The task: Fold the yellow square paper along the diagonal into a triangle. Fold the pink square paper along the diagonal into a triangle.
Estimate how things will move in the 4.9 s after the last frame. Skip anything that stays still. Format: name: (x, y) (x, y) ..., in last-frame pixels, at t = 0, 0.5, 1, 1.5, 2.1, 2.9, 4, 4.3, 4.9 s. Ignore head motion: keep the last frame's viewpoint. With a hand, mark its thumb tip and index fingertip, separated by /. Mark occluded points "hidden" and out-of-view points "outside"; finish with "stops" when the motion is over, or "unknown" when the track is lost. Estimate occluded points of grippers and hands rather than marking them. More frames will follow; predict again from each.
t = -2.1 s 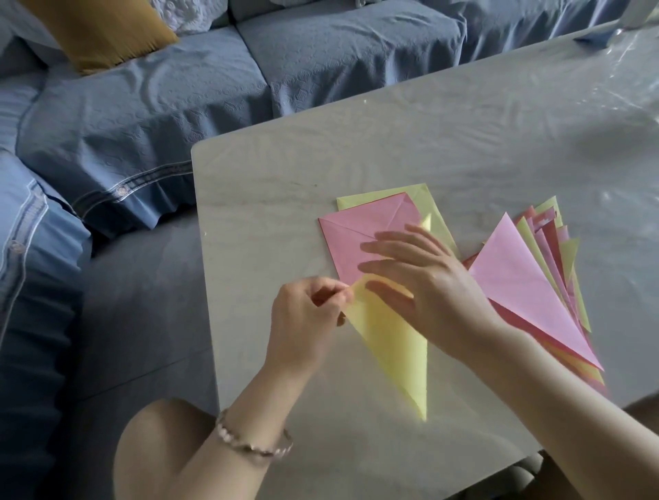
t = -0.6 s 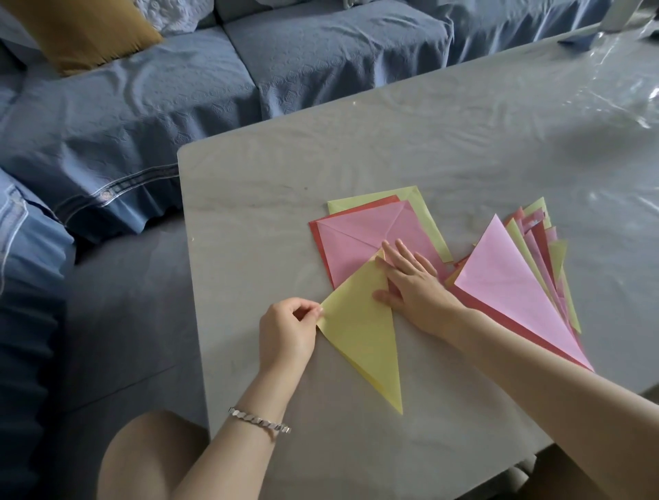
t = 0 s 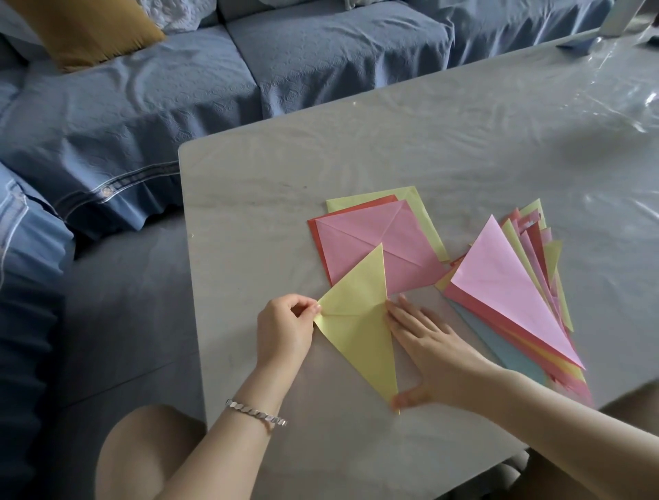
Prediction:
yellow square paper: (362, 320) (411, 270) (508, 285) stops
pink square paper: (373, 239) (373, 239) (382, 246) (387, 243) (340, 270) (334, 348) (349, 319) (351, 327) (367, 344)
red square paper: (315, 233) (315, 233) (315, 233) (363, 204) (349, 254) stops
left hand: (314, 303)/(320, 307) (339, 276)/(345, 289) (342, 271)/(322, 257) (352, 263)/(347, 266) (279, 267)/(272, 268) (324, 309)/(319, 298) (315, 302)/(328, 296) (345, 304)/(338, 276) (352, 306)/(354, 282)
right hand: (388, 413)/(382, 302) (426, 291)/(420, 272) (426, 304)/(413, 272) (378, 315)/(375, 285) (377, 304)/(373, 303) (385, 350)/(373, 343) (379, 307)/(377, 314) (380, 312)/(379, 316) (373, 313)/(369, 296)

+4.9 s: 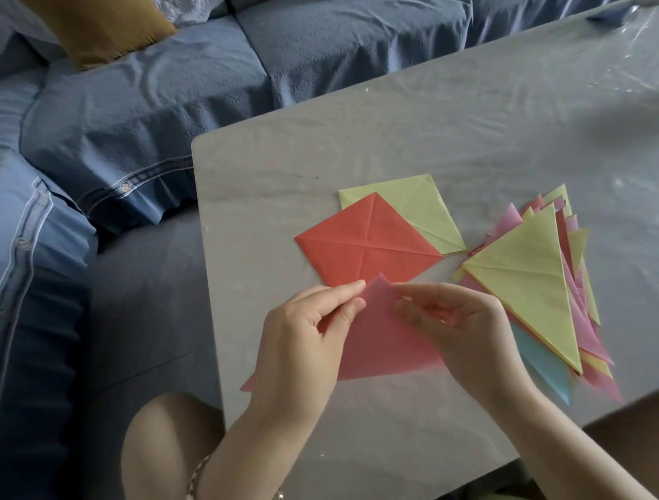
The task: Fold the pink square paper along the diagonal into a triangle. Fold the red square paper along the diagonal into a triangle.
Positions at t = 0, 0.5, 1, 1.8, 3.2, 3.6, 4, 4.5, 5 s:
pink square paper: (381, 338) (386, 345) (383, 353) (361, 311) (367, 316) (369, 301) (495, 255) (524, 274) (524, 274)
red square paper: (368, 244) (368, 244) (368, 244) (368, 244) (368, 244) (368, 244) (376, 247) (374, 250) (382, 246)
left hand: (365, 297)/(368, 274) (371, 305)/(371, 280) (365, 301)/(369, 285) (318, 306)/(326, 312) (319, 306)/(325, 311) (319, 304)/(324, 304) (345, 267)/(326, 252) (317, 266)/(316, 269) (342, 259)/(339, 267)
right hand: (387, 305)/(382, 287) (392, 307)/(393, 295) (385, 308)/(380, 303) (386, 327)/(377, 336) (396, 381)/(386, 281) (393, 390)/(371, 301) (510, 277)/(504, 249) (376, 301)/(365, 260) (368, 330)/(361, 276)

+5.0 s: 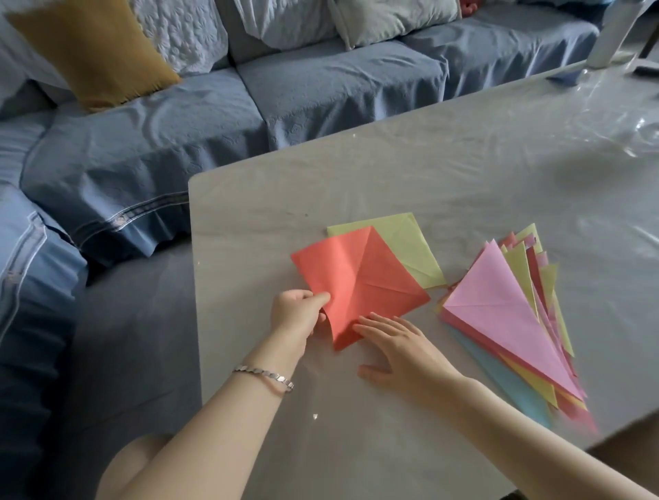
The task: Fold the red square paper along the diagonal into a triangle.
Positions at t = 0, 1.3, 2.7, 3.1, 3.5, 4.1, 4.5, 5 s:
red square paper: (357, 283) (338, 342) (360, 371) (359, 372) (359, 376) (367, 409) (355, 340) (348, 337)
left hand: (328, 294)/(324, 301) (297, 344)/(306, 342) (348, 328)/(354, 305) (345, 327)/(353, 308) (344, 332)/(355, 312) (360, 356)/(368, 342) (318, 324)/(322, 325) (313, 334)/(316, 336)
right hand: (353, 364)/(346, 310) (376, 339)/(376, 343) (378, 328)/(374, 322) (376, 329)/(373, 322) (375, 330)/(373, 325) (363, 356)/(354, 354) (348, 300)/(338, 300) (383, 349)/(379, 356)

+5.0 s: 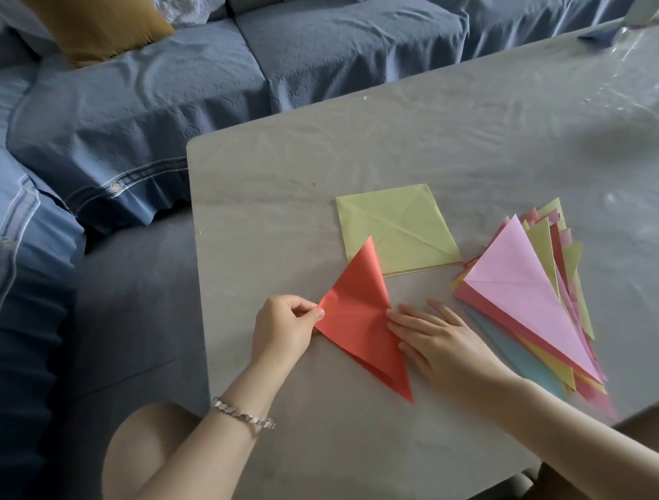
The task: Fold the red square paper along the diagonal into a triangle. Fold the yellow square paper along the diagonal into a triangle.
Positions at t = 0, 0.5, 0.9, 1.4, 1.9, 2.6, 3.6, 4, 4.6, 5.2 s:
red square paper: (362, 314) (349, 304) (351, 312) (361, 320) (367, 316) (532, 280) (546, 288) stops
yellow square paper: (397, 227) (397, 227) (397, 227) (397, 227) (397, 227) (397, 227) (400, 229) (379, 272) (371, 317) (398, 353)
left hand: (322, 310)/(326, 311) (319, 309)/(323, 310) (321, 307)/(321, 309) (319, 309)/(321, 310) (318, 307)/(320, 308) (355, 269)/(339, 253) (354, 268)/(339, 259) (336, 307)/(316, 290) (331, 297)/(334, 297) (373, 312)/(369, 280)
right hand: (397, 327)/(390, 333) (373, 269)/(366, 253) (368, 253)/(363, 236) (381, 365)/(380, 290) (384, 400)/(379, 302) (528, 314)/(524, 272) (383, 287)/(377, 258) (367, 321)/(361, 325) (393, 333)/(394, 333) (393, 308)/(401, 310)

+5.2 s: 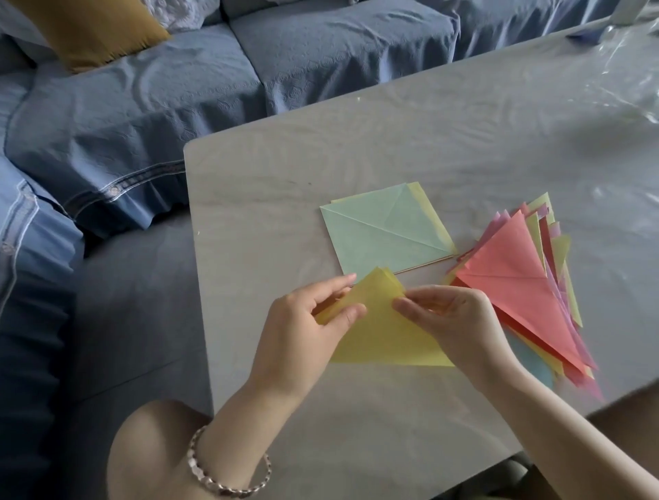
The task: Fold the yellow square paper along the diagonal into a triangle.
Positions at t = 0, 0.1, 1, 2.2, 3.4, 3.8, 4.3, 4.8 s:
yellow square paper: (383, 328) (385, 330) (385, 330) (351, 309) (352, 312) (442, 263) (522, 274) (522, 274)
green square paper: (383, 229) (383, 229) (383, 229) (383, 229) (383, 229) (383, 229) (393, 231) (397, 227)
left hand: (367, 303)/(363, 273) (358, 299)/(363, 274) (362, 294)/(367, 274) (313, 312)/(312, 311) (312, 311)/(311, 310) (362, 268)/(364, 273) (349, 260)/(333, 248) (370, 256)/(346, 253)
right hand: (387, 300)/(394, 301) (389, 301)/(395, 297) (394, 293)/(396, 281) (379, 310)/(379, 316) (406, 399)/(376, 312) (459, 279)/(454, 260) (440, 297)/(429, 265) (392, 287)/(387, 265)

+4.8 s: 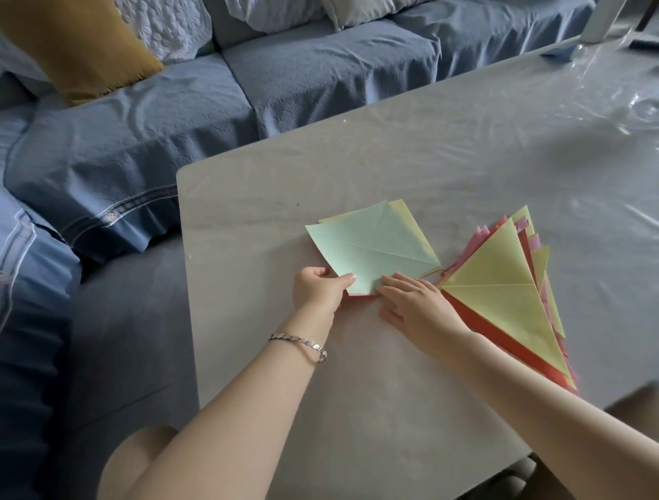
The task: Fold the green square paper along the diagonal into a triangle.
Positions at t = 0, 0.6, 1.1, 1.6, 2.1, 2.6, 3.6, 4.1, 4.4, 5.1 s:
green square paper: (371, 248) (343, 302) (353, 344) (361, 336) (349, 346) (341, 364) (357, 381) (332, 319) (332, 320) (337, 334)
left hand: (355, 274)/(333, 271) (323, 330)/(315, 340) (326, 309)/(318, 303) (321, 331)/(322, 336) (345, 314)/(349, 289) (335, 322)/(340, 300) (352, 329)/(358, 329) (304, 326)/(305, 323) stops
right hand: (378, 304)/(372, 282) (339, 347)/(334, 341) (378, 387)/(369, 385) (389, 307)/(391, 314) (377, 316)/(381, 319) (372, 322)/(372, 308) (359, 326)/(350, 324) (365, 346)/(360, 348) (365, 320)/(368, 323) (351, 309)/(350, 262)

